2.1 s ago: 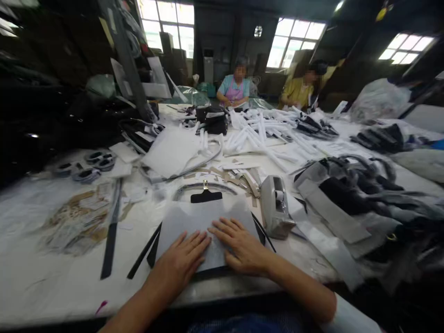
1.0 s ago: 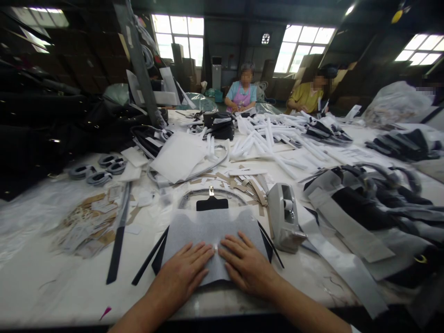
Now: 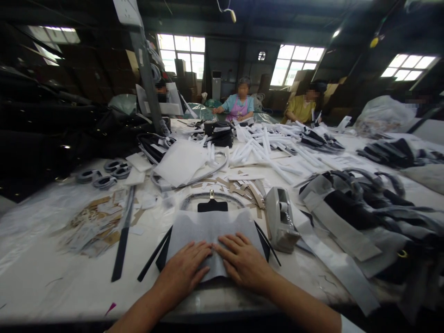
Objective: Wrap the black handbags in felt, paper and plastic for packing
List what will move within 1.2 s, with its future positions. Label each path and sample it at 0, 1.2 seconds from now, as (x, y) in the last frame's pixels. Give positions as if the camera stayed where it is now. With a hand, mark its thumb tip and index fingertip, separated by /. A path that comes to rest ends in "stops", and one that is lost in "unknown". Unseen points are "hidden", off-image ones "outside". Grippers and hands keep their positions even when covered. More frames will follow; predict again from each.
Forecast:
left hand: (206, 268)/(213, 252) (204, 268)/(222, 254)

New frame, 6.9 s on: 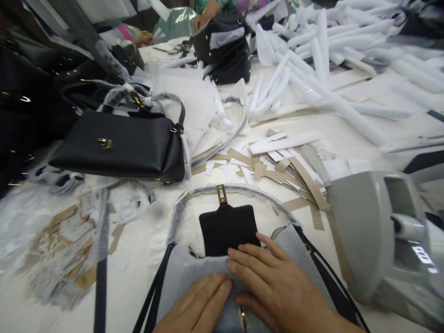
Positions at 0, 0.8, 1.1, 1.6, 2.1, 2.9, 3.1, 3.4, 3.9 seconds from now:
black handbag with gold clasp and wrapped handle: (236, 287) (238, 305) (238, 293) outside outside (235, 330) (236, 324) (235, 331) (240, 328)
thin grey felt sheet: (237, 296) (243, 329) (245, 321) outside outside outside outside outside outside
left hand: outside/(227, 288) outside/(237, 299) outside/(237, 302) outside/(239, 316) outside outside outside outside (194, 316)/(209, 287)
right hand: (236, 297)/(227, 266) (244, 291)/(227, 273) (220, 212)/(221, 201) outside outside outside outside/(244, 329) outside/(230, 319) (240, 328)/(221, 296)

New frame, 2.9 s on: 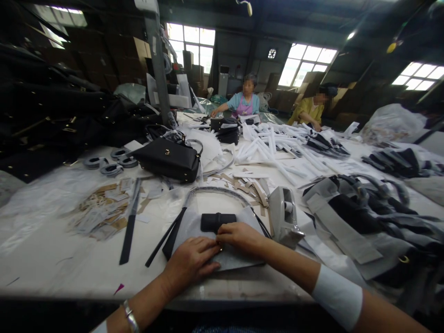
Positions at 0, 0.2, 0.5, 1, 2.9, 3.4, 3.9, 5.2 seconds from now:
black handbag with gold clasp and wrapped handle: (218, 235) (219, 235) (219, 235) (214, 240) (200, 224) (201, 219) (206, 228) (209, 235)
thin grey felt sheet: (222, 248) (222, 248) (222, 248) (213, 244) (232, 224) (183, 227) (200, 239) (218, 248)
left hand: (218, 263)/(222, 248) (217, 264)/(222, 249) (217, 263)/(223, 247) (202, 220)/(208, 216) (196, 217)/(193, 215) (198, 220)/(195, 219) (200, 219)/(197, 215) (214, 247)/(219, 224)
right hand: (223, 243)/(218, 244) (222, 242)/(221, 243) (220, 236)/(216, 232) (219, 238)/(213, 223) (221, 228)/(216, 223) unknown

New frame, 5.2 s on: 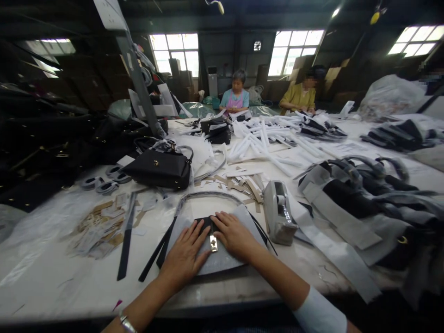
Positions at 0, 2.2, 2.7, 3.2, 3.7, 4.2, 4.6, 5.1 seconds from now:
white rectangular foam pad: hidden hidden (203, 164) (231, 173) (221, 212) (202, 223) (210, 240) (213, 242)
right hand: (215, 234)/(212, 218) (210, 166)/(212, 164) (206, 162)/(208, 164) (224, 140)/(222, 139) (226, 234)/(220, 208) (218, 227)/(208, 220) (221, 254)/(211, 244) (227, 257)/(211, 249)

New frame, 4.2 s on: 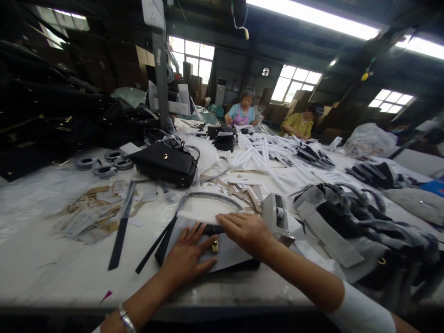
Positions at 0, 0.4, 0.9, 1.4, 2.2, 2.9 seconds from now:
white rectangular foam pad: (212, 222) (214, 241) stops
left hand: (212, 261)/(217, 237) (212, 261)/(211, 229) (210, 263)/(208, 230) (194, 244)/(203, 224) (220, 268)/(229, 241) (221, 265)/(229, 241)
right hand: (227, 228)/(217, 219) (224, 255)/(214, 245) (227, 260)/(214, 249) (229, 268)/(213, 249) (234, 268)/(229, 241) (244, 218)/(239, 210)

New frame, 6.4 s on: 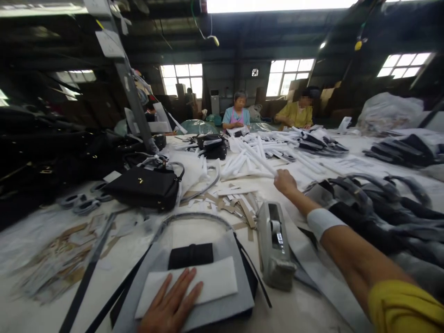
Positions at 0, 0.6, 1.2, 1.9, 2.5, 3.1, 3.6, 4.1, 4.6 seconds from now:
black handbag with gold clasp and wrapped handle: (189, 277) (188, 299) (185, 308) (186, 293) (187, 293) (183, 300) stops
thin grey felt sheet: (196, 301) (198, 283) (199, 278) (198, 285) (196, 278) (189, 275) (191, 276) (188, 274) (189, 281)
white rolled paper tube: (263, 164) (220, 286) hidden hidden hidden hidden hidden hidden hidden
right hand: (273, 177)/(276, 174) outside/(287, 301) outside/(221, 325) (236, 327)/(216, 309) (228, 314)/(217, 290) (223, 307)/(216, 293) (225, 319)/(209, 303) (221, 315)/(213, 300) (222, 316)/(213, 301)

